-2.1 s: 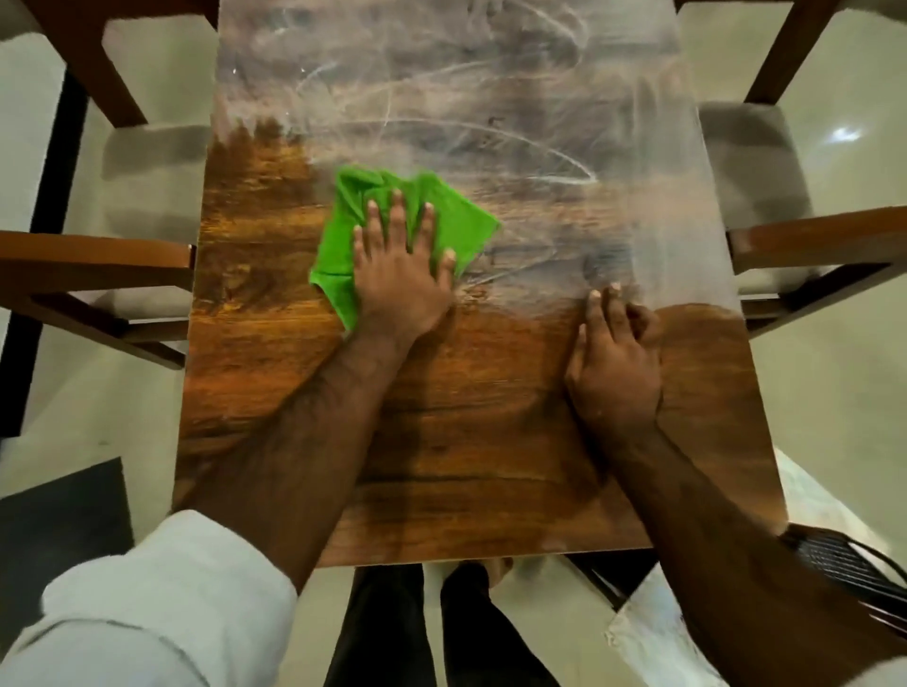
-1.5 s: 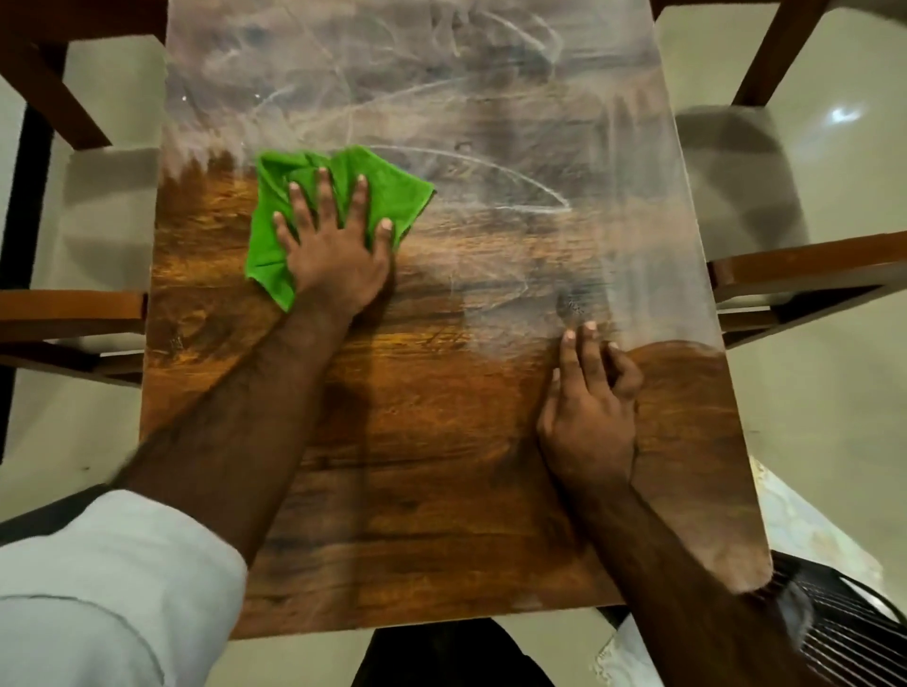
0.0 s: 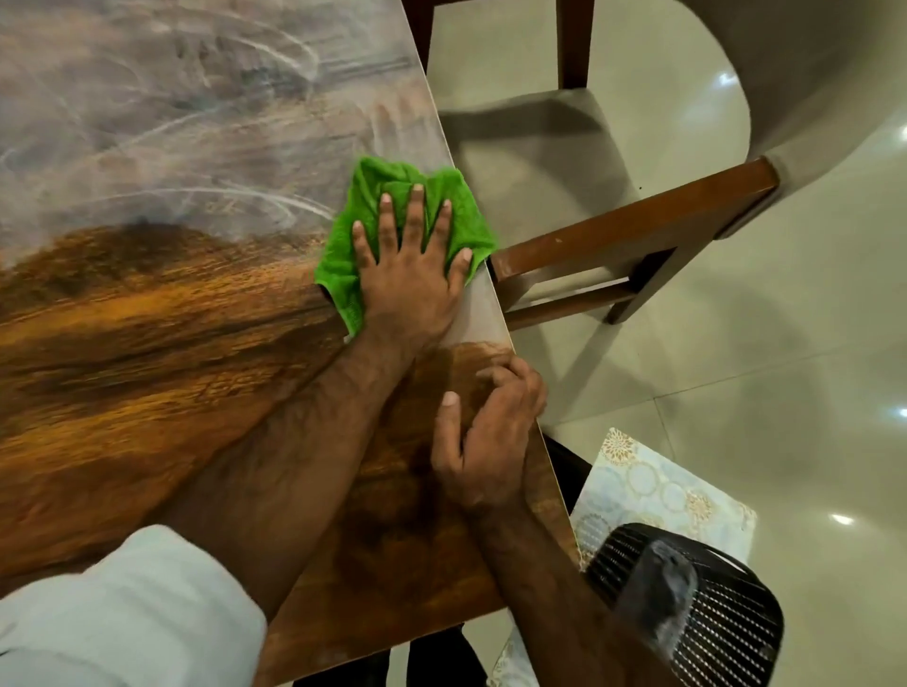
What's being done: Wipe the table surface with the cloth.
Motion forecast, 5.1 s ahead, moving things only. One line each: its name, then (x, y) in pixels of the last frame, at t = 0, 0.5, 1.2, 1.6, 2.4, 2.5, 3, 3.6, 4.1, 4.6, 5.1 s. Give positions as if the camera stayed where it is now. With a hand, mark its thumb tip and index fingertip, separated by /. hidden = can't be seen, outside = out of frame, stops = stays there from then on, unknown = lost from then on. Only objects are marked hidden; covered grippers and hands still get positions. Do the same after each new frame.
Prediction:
green cleaning cloth: (404, 238) (427, 312) (403, 186) (320, 350) (222, 345) (238, 277) (127, 346) (59, 216) outside outside outside
left hand: (466, 249)/(443, 203) (254, 299)/(217, 254) (224, 300)/(189, 252) (223, 307)/(191, 258) (79, 299)/(53, 263) (58, 313)/(38, 277) outside/(29, 271) outside outside outside outside
right hand: (455, 393)/(480, 375) (349, 285)/(412, 237) (349, 181)/(376, 129) (260, 368)/(261, 304) (174, 358)/(174, 295) (185, 279)/(189, 220) (64, 359)/(73, 295) outside/(6, 166) outside outside outside

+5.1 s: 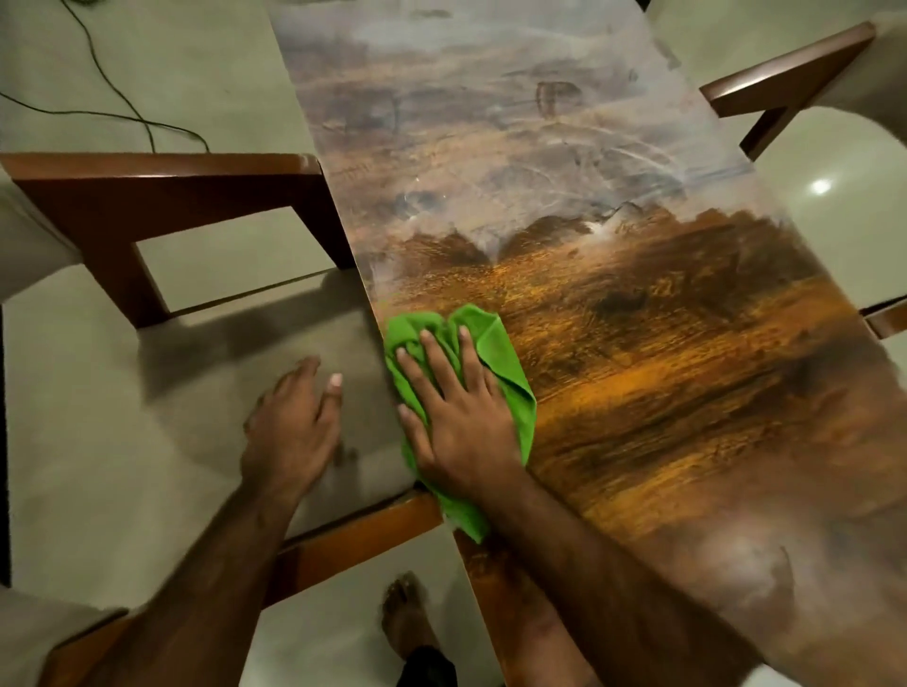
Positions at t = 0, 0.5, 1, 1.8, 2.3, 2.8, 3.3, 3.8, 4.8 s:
green cleaning cloth: (459, 407) (510, 281) (585, 284) (764, 268) (829, 309) (841, 332) (799, 309) outside hidden
left hand: (333, 376)/(314, 361) (390, 318)/(349, 263) (513, 342)/(469, 287) (500, 365)/(464, 303) (729, 332)/(676, 269) (729, 325)/(676, 269) (727, 326)/(677, 268) outside/(881, 393) unknown
right hand: (404, 404)/(408, 345) (459, 270)/(467, 227) (543, 270)/(549, 230) (736, 252)/(727, 220) (795, 290)/(786, 252) (816, 314)/(805, 273) (766, 296)/(758, 257) outside unknown

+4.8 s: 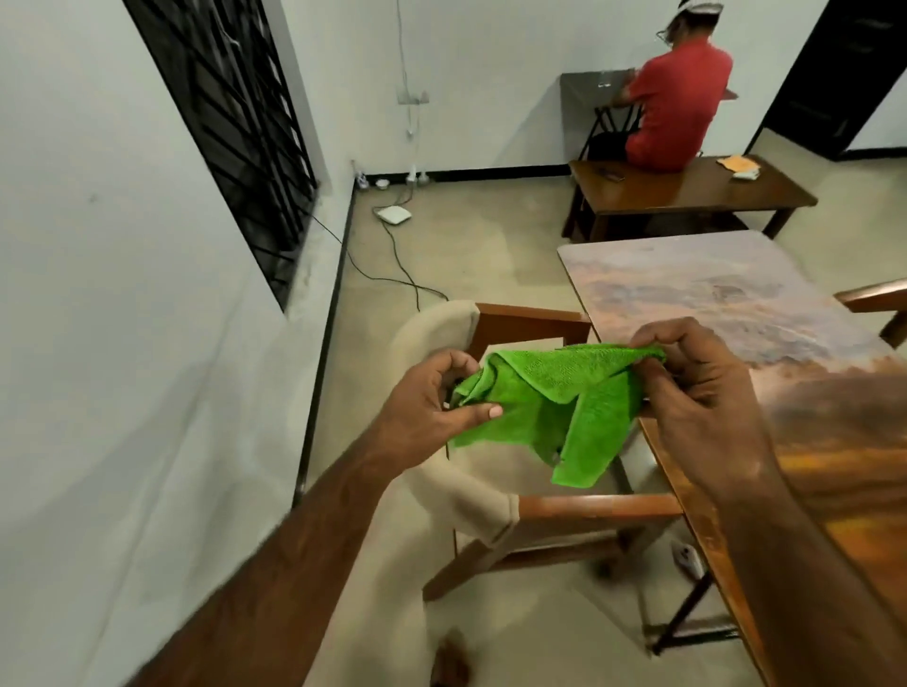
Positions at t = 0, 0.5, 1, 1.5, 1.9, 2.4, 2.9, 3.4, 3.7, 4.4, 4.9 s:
green cleaning cloth: (556, 404) (514, 264) (516, 163) (555, 151) (574, 153) (617, 216) (607, 255) (618, 253) (598, 259) (598, 262) (590, 256)
left hand: (498, 414)/(478, 383) (466, 247)/(466, 213) (487, 153)/(492, 105) (539, 135)/(554, 95) (572, 134)/(596, 104) (618, 195)/(646, 182) (654, 248)/(675, 253) (683, 234)/(689, 248) (668, 247)/(687, 255) (645, 272)/(667, 284) (645, 272)/(668, 282)
right hand: (639, 367)/(632, 353) (534, 238)/(537, 212) (544, 134)/(564, 115) (581, 126)/(601, 117) (608, 128)/(627, 126) (611, 211)/(619, 218) (613, 244)/(632, 258) (621, 240)/(640, 252) (601, 250)/(617, 263) (606, 256)/(612, 271) (600, 249)/(601, 265)

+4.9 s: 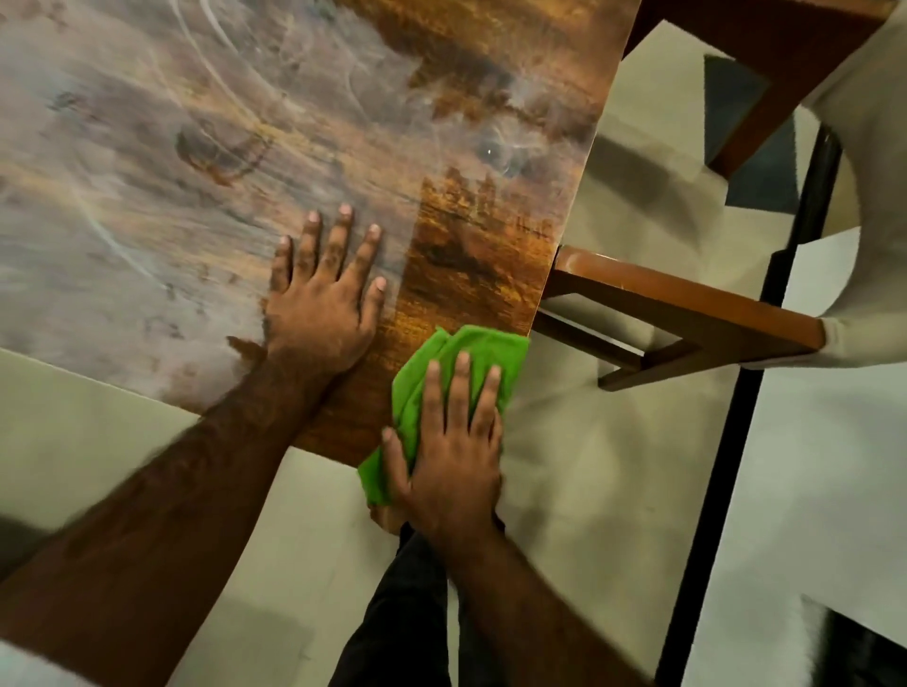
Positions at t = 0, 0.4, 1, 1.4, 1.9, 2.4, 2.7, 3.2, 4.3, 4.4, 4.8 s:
green cleaning cloth: (444, 408) (497, 285) (534, 193) (499, 244) (489, 124) (377, 287) (434, 124) (307, 333) (229, 355) (222, 328) (259, 353)
left hand: (381, 274)/(367, 214) (377, 277)/(370, 219) (406, 203)/(397, 147) (400, 196)/(395, 142) (319, 184)/(320, 125) (309, 180)/(310, 122) (301, 182)/(308, 122) (284, 170)/(301, 133) (279, 372)/(280, 305) (264, 334)/(271, 270) (319, 378)/(313, 311)
right hand: (391, 428)/(445, 365) (451, 264)/(495, 210) (483, 164)/(528, 116) (440, 232)/(476, 169) (429, 101)/(472, 56) (320, 271)/(355, 208) (378, 96)/(422, 56) (307, 287)/(343, 231) (439, 279)/(468, 235) stops

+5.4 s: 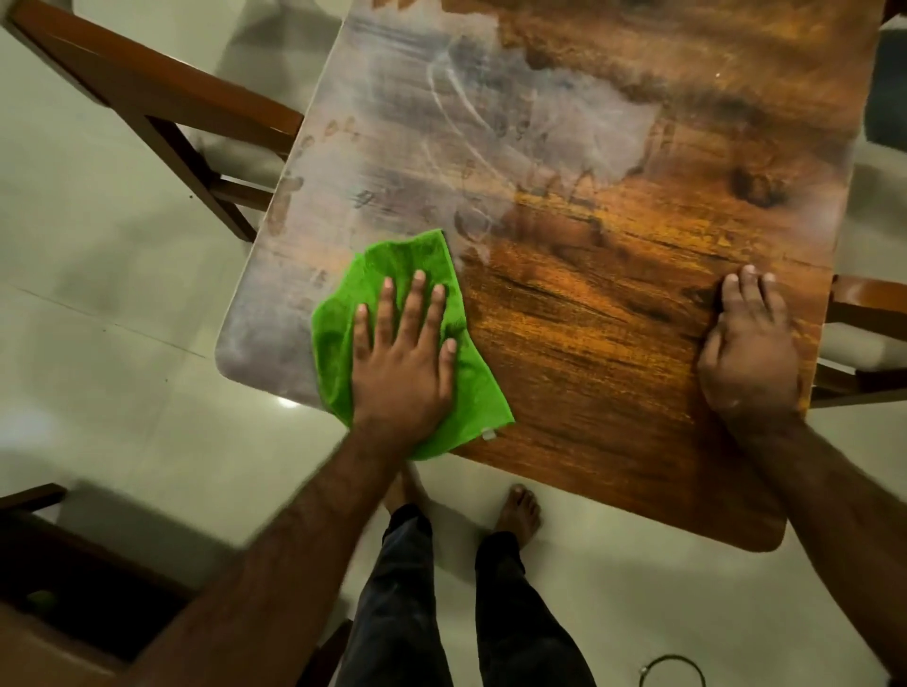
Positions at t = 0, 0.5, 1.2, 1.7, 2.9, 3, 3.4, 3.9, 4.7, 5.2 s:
green cleaning cloth: (402, 347) (332, 314) (260, 317) (258, 299) (361, 235) (399, 192) (453, 148) (426, 231) (430, 244) (597, 131)
left hand: (449, 340)/(432, 285) (379, 311)/(373, 254) (314, 348)/(318, 291) (306, 304)/(293, 246) (415, 243)/(414, 187) (449, 198)/(448, 145) (427, 125)/(422, 62) (340, 172)/(329, 124) stops
right hand: (721, 321)/(743, 277) (718, 321)/(738, 278) (467, 285)/(502, 246) (471, 288)/(507, 247) (473, 283)/(504, 246) (474, 281)/(507, 246) (481, 248)/(517, 212) (366, 226)/(399, 171) (388, 238)/(427, 186) (559, 101)/(605, 74)

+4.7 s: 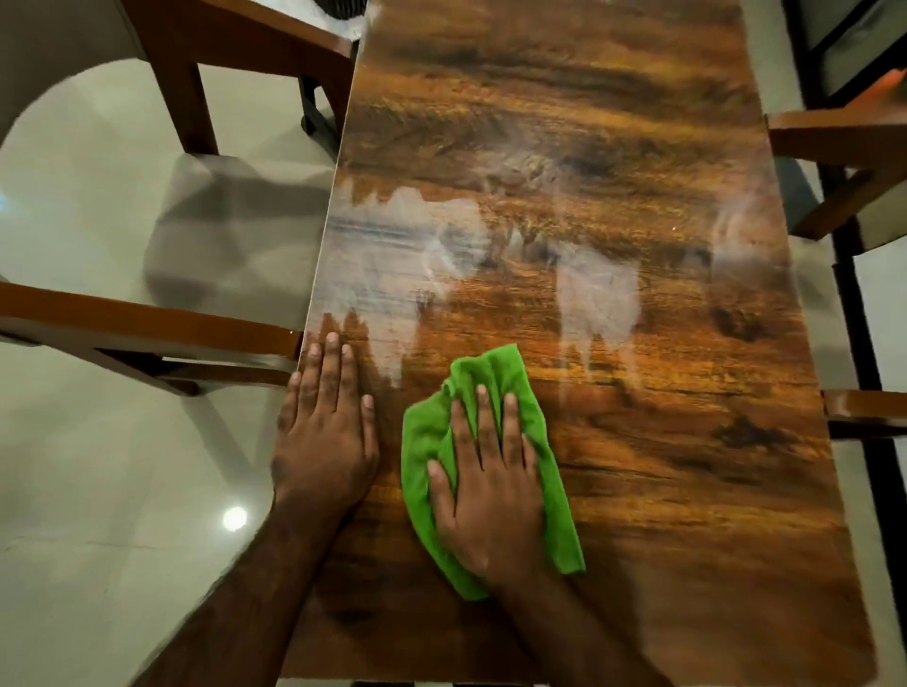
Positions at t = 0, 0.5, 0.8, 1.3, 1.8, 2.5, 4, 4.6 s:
green cleaning cloth: (486, 467) (598, 305) (520, 416) (468, 319) (403, 219) (368, 199) (362, 468) (598, 601)
left hand: (361, 399)/(334, 347) (361, 399)/(335, 348) (361, 400)/(335, 350) (361, 397)/(333, 347) (324, 398)/(290, 357) (297, 408)/(295, 380) (496, 450)/(467, 384) (267, 528)/(242, 476)
right hand: (433, 463)/(461, 398) (559, 284)/(588, 250) (472, 412)/(492, 348) (423, 312)/(443, 260) (355, 209)/(374, 169) (313, 191)/(342, 142) (314, 457)/(344, 395) (557, 597)/(591, 537)

